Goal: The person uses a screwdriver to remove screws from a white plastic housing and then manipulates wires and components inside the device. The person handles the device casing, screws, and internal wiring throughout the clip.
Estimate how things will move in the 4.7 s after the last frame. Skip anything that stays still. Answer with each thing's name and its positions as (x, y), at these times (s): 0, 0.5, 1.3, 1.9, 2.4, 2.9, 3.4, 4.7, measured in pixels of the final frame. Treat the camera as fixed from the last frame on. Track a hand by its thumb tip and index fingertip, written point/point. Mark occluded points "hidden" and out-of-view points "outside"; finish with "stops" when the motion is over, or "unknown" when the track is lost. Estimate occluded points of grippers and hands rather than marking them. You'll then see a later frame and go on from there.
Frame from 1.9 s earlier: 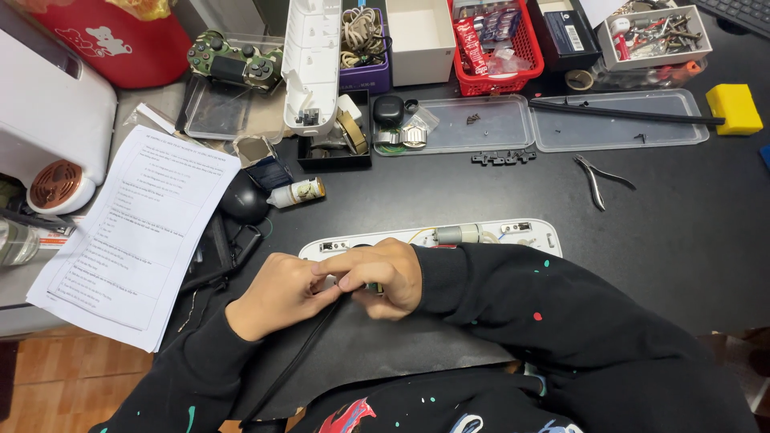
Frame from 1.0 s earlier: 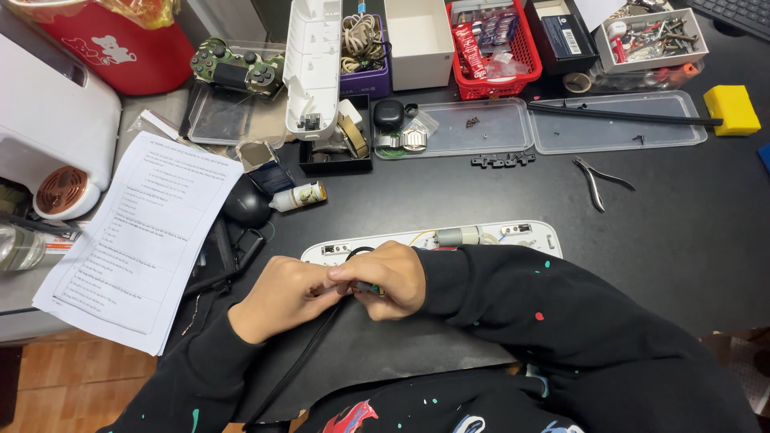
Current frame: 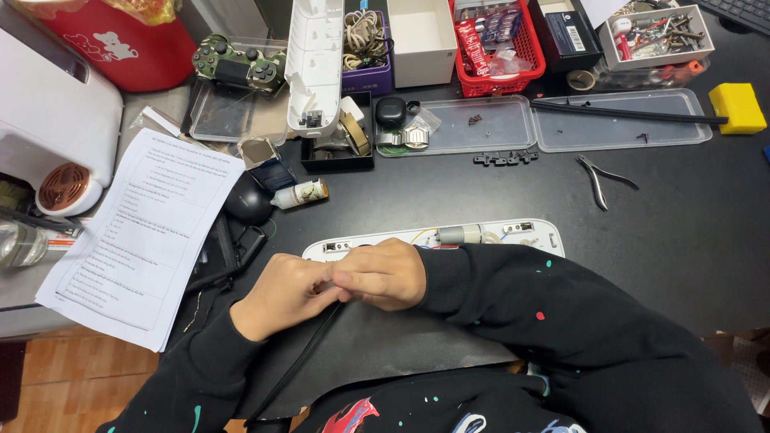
small precision screwdriver: (334, 283) hidden hidden (341, 279) (342, 285) (346, 281) (355, 275) hidden
right hand: (342, 293)/(329, 279) (352, 287)/(330, 280) (368, 286)/(348, 288) (346, 289)/(331, 265) (346, 293)/(332, 273) (338, 291)/(332, 277) (349, 282)/(333, 261) (344, 294)/(331, 281)

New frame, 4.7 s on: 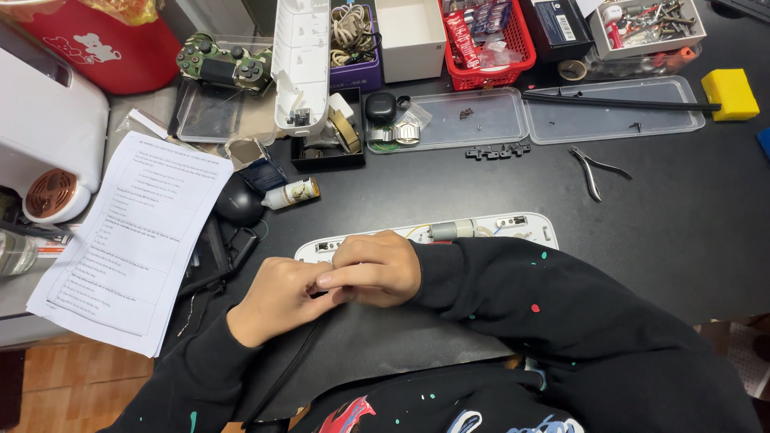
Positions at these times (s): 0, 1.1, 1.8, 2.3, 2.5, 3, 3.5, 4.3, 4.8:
small precision screwdriver: hidden hidden (333, 283) (352, 274) (353, 276) (343, 279) (332, 280) (346, 270) (344, 288)
right hand: (334, 296)/(320, 283) (364, 289)/(338, 282) (331, 289)/(319, 272) (341, 282)/(323, 236) (346, 281)/(324, 234) (353, 280)/(331, 268) (331, 292)/(324, 273) (342, 280)/(321, 245) (336, 297)/(324, 275)

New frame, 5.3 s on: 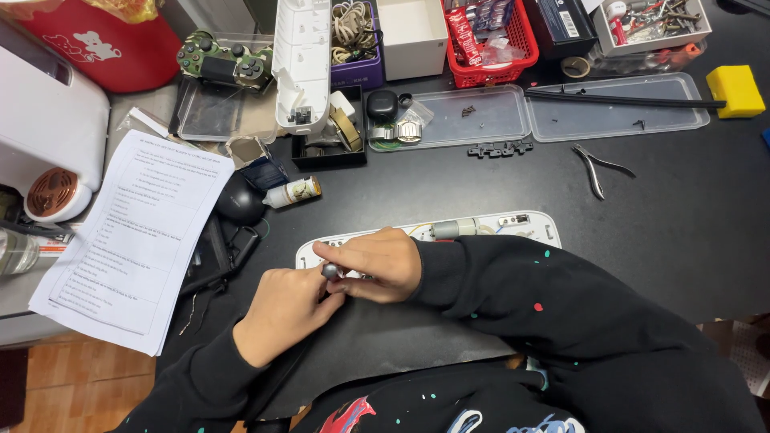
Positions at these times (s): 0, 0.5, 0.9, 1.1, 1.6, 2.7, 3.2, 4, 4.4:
small precision screwdriver: (331, 273) (339, 261) (345, 264) (339, 270) (341, 268) (345, 266) (343, 279) (349, 276) (338, 276)
right hand: (332, 286)/(318, 250) (340, 267)/(316, 233) (350, 269)/(320, 244) (349, 270)/(320, 258) (335, 277)/(317, 250) (345, 274)/(322, 246) (333, 290)/(320, 267) (342, 283)/(314, 251) (338, 285)/(318, 267)

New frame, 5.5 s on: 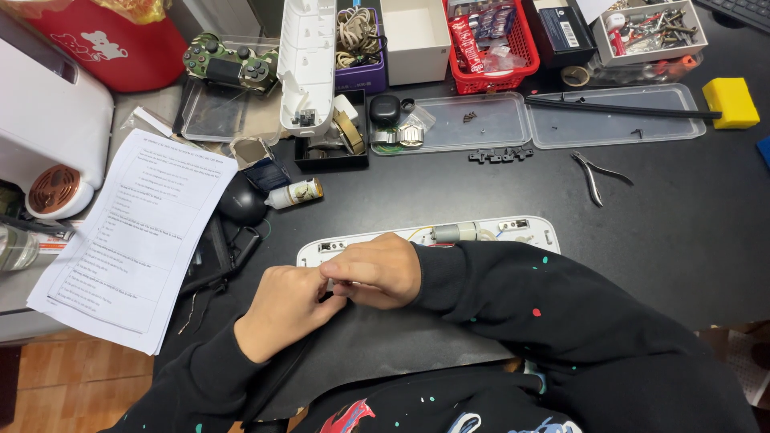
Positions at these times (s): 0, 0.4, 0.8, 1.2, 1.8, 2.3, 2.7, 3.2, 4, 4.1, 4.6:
small precision screwdriver: (334, 280) (340, 282) (341, 282) (348, 277) (344, 272) (350, 272) (337, 284) (323, 285) (339, 281) (338, 281) hidden
right hand: (337, 288)/(322, 270) (342, 289)/(326, 273) (344, 290)/(330, 276) (341, 290)/(325, 269) (336, 286)/(321, 250) (345, 281)/(326, 240) (339, 292)/(327, 269) (334, 294)/(326, 286) (364, 285)/(348, 284) (362, 284)/(344, 283) (361, 285)/(337, 281)

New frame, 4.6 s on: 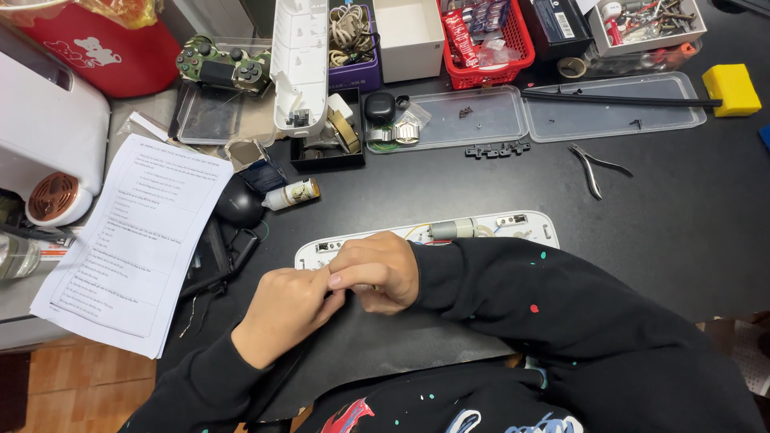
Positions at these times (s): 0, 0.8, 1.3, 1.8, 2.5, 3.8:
left hand: (343, 285)/(324, 290) (336, 284)/(324, 294) (328, 281)/(325, 296) (323, 282)/(333, 287) (323, 285)/(327, 294) (317, 283)/(330, 288)

